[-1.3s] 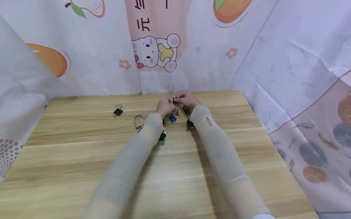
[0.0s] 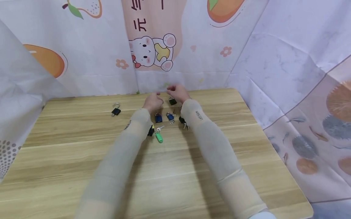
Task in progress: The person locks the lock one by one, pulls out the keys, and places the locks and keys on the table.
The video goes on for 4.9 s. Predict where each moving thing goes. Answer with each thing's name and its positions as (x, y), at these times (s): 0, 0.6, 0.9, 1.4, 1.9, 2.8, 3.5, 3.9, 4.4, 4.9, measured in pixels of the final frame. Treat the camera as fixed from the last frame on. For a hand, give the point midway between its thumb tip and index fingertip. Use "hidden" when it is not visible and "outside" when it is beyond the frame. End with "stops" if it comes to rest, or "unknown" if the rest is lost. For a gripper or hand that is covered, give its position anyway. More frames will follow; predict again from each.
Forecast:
black padlock: (116, 111) (116, 111) (116, 110) (115, 110) (115, 109) (148, 94) (154, 98) (153, 99) (153, 100) (150, 97)
small silver key: (113, 115) (113, 115) hidden hidden hidden (147, 101) (153, 104) (152, 105) (151, 105) (149, 103)
left hand: (163, 97) (113, 103) (115, 114) (118, 115) (117, 114) (150, 96) (156, 97) (154, 98) (155, 99) (151, 96)
right hand: (169, 90) (133, 93) (121, 100) (121, 103) (119, 103) (149, 85) (157, 88) (155, 91) stops

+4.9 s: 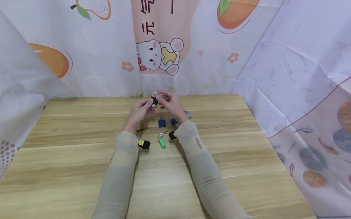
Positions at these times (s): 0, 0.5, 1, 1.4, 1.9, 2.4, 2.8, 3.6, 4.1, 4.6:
black padlock: (155, 100) (154, 100) (157, 99) (155, 100) (160, 95) (158, 99) (153, 103) (151, 111) (145, 112) (148, 113)
small silver key: (154, 106) (154, 106) (156, 105) (156, 106) (157, 109) (154, 111) (150, 116) hidden hidden hidden
left hand: (156, 100) (156, 101) (159, 105) (159, 106) (160, 109) (158, 115) (153, 121) (150, 122) (148, 117) (149, 111)
right hand: (159, 94) (158, 98) (160, 97) (158, 98) (163, 95) (161, 98) (157, 103) (156, 109) stops

